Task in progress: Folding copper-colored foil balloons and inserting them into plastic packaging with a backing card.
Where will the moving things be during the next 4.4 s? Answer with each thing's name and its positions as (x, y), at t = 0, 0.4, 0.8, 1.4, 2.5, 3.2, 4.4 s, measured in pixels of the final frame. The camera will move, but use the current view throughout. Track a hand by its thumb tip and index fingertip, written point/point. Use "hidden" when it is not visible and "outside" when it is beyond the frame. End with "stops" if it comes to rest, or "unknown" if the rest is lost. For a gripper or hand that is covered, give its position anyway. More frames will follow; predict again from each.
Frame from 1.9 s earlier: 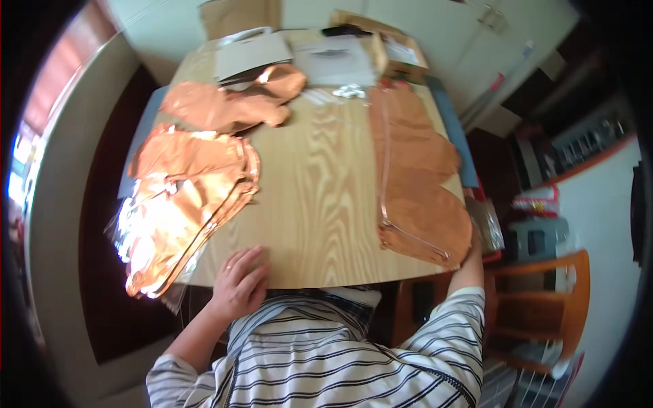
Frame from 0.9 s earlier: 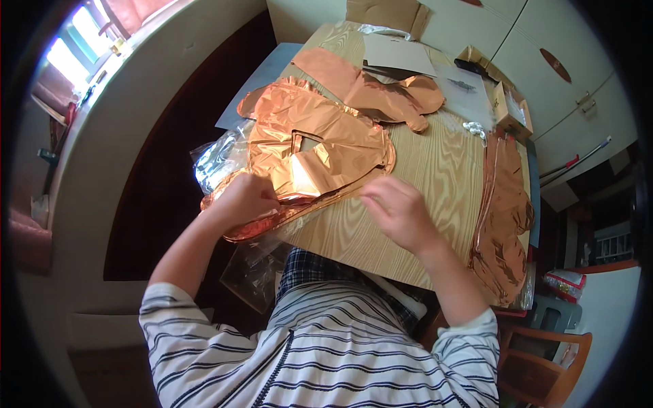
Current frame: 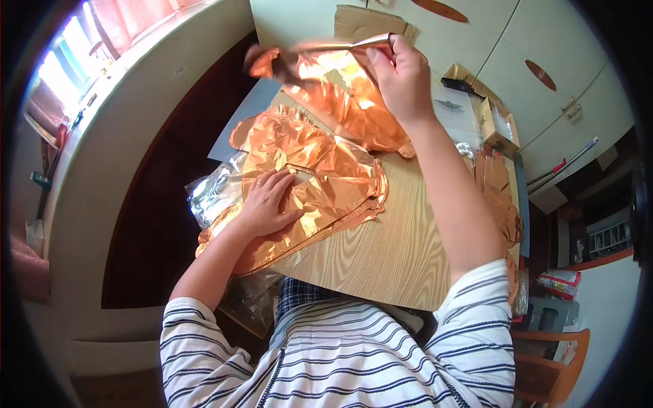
copper foil letter A balloon: (342, 94) (379, 230) (420, 214) (441, 239) (368, 231) stops
copper foil letter B balloon: (502, 199) (502, 199) (502, 199) (503, 228) (582, 272) (423, 242) (415, 235)
left hand: (299, 212)/(292, 174) (297, 157)/(290, 142) (386, 199)/(397, 180) (401, 245)/(415, 214) (515, 191)/(513, 184) (340, 264)/(349, 241) (404, 132)/(404, 126)
right hand: (367, 48)/(370, 50) (436, 253)/(422, 251) (427, 246)/(443, 223) (483, 187)/(489, 191) (617, 234)/(617, 228) (413, 196)/(421, 187) (411, 157)/(416, 149)

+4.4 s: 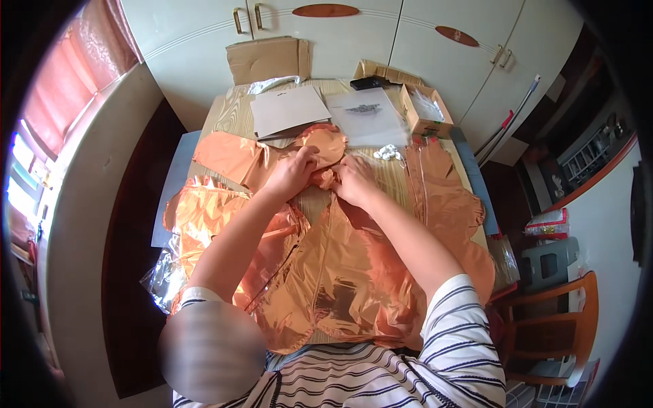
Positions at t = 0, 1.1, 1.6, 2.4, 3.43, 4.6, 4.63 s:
copper foil letter Y balloon: (270, 158) (261, 158) (263, 155) (262, 152) (161, 106) (412, 226) (417, 225)
left hand: (315, 163)/(313, 157) (292, 194)/(299, 183) (295, 194)/(301, 183) (291, 177)/(288, 148) (127, 71)/(130, 73) (354, 197)/(362, 168) (351, 194)/(358, 174)
right hand: (333, 183)/(336, 173) (303, 188)/(309, 179) (307, 189)/(308, 177) (299, 186)/(303, 181) (290, 184)/(296, 165) (459, 169)/(446, 155) (468, 168)/(457, 155)

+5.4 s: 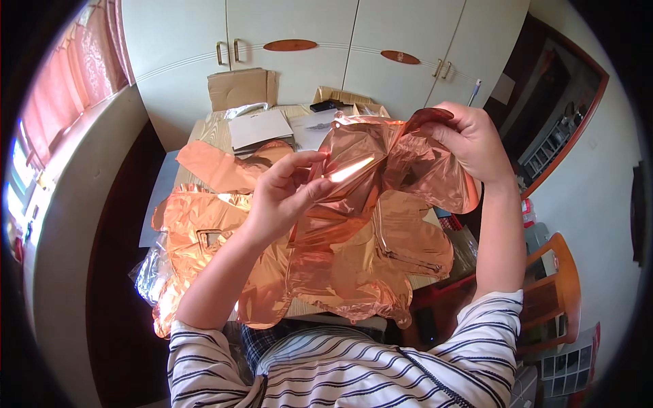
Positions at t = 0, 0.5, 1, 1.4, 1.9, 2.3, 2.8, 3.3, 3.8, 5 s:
copper foil letter Y balloon: (377, 168) (378, 173) (381, 165) (376, 171) (366, 157) (372, 136) (337, 227) (328, 241) (329, 244) (325, 252)
left hand: (325, 183)/(323, 157) (326, 190)/(315, 154) (309, 178)/(304, 144) (311, 169)/(305, 167) (329, 184)/(326, 161) (330, 171)/(331, 166) (289, 230)/(295, 209) (298, 273)/(299, 249) (298, 269)/(301, 248) (291, 269)/(292, 245)
right hand: (425, 127)/(413, 116) (424, 127)/(414, 113) (419, 120)/(412, 117) (412, 122)/(409, 122) (405, 104)/(393, 100) (423, 88)/(413, 80) (351, 289)/(349, 278) (345, 307)/(341, 301) (345, 314)/(341, 306) (379, 300)/(378, 295)

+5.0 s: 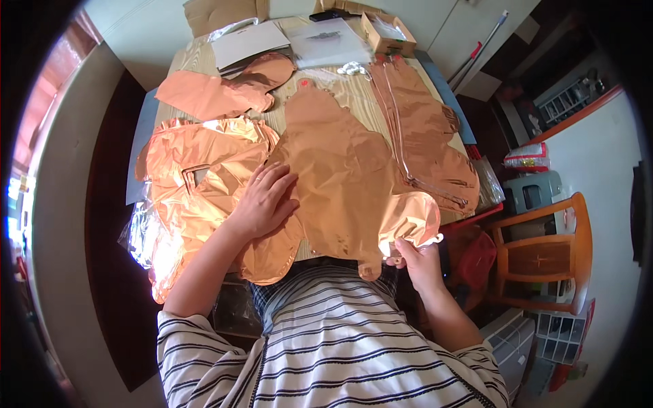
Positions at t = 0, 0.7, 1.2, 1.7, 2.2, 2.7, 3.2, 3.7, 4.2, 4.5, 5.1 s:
left hand: (295, 203)/(295, 173) (299, 200)/(298, 172) (320, 199)/(316, 164) unknown
right hand: (399, 238)/(397, 231) (407, 239)/(405, 235) (403, 240)/(400, 241) (403, 238)/(400, 237) (402, 242)/(401, 235) (404, 241)/(400, 235) (410, 239)/(409, 245) (374, 248)/(377, 236) (389, 224)/(392, 208) (377, 229)/(379, 202) (374, 232)/(378, 201)

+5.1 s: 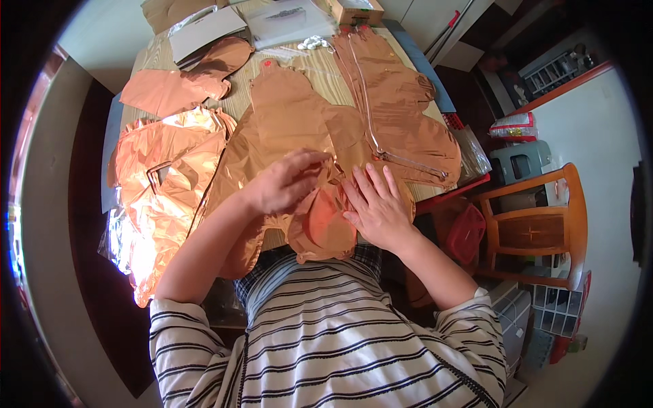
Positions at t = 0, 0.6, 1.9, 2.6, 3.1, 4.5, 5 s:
left hand: (314, 187)/(328, 161) (316, 187)/(328, 174) (329, 195)/(342, 183) (308, 179)/(308, 148) (296, 182)/(286, 151) (320, 196)/(307, 153) (318, 202)/(313, 160)
right hand: (346, 214)/(348, 180) (346, 213)/(345, 179) (357, 232)/(352, 217) (363, 234)/(353, 220) (359, 236)/(351, 221) (359, 240)/(349, 222) (368, 187)/(364, 166)

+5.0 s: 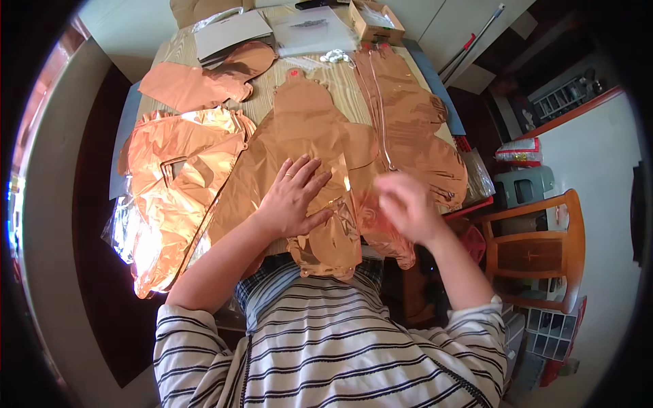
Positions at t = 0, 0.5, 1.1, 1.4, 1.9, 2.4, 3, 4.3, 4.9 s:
copper foil letter A balloon: (248, 182) (248, 182) (248, 182) (248, 182) (248, 182) (248, 182) (299, 187) (277, 188) (276, 190)
copper foil letter B balloon: (367, 178) (368, 175) (371, 194) (373, 196) (372, 197) (373, 202) (375, 198) (330, 196) (327, 196)
left hand: (329, 212)/(328, 171) (330, 212)/(330, 171) (330, 212)/(329, 171) (329, 206)/(325, 167) (321, 197)/(315, 160) (326, 204)/(323, 160) (325, 205)/(321, 162) (279, 172)/(281, 149) (281, 176)/(282, 151)
right hand: (379, 201)/(377, 181) (350, 132)/(351, 132) (339, 160)/(334, 135) (339, 160)/(331, 132) (339, 160)/(332, 131) (342, 154)/(338, 126) (407, 226)/(409, 232) (327, 186)/(334, 147) (326, 188)/(332, 149)

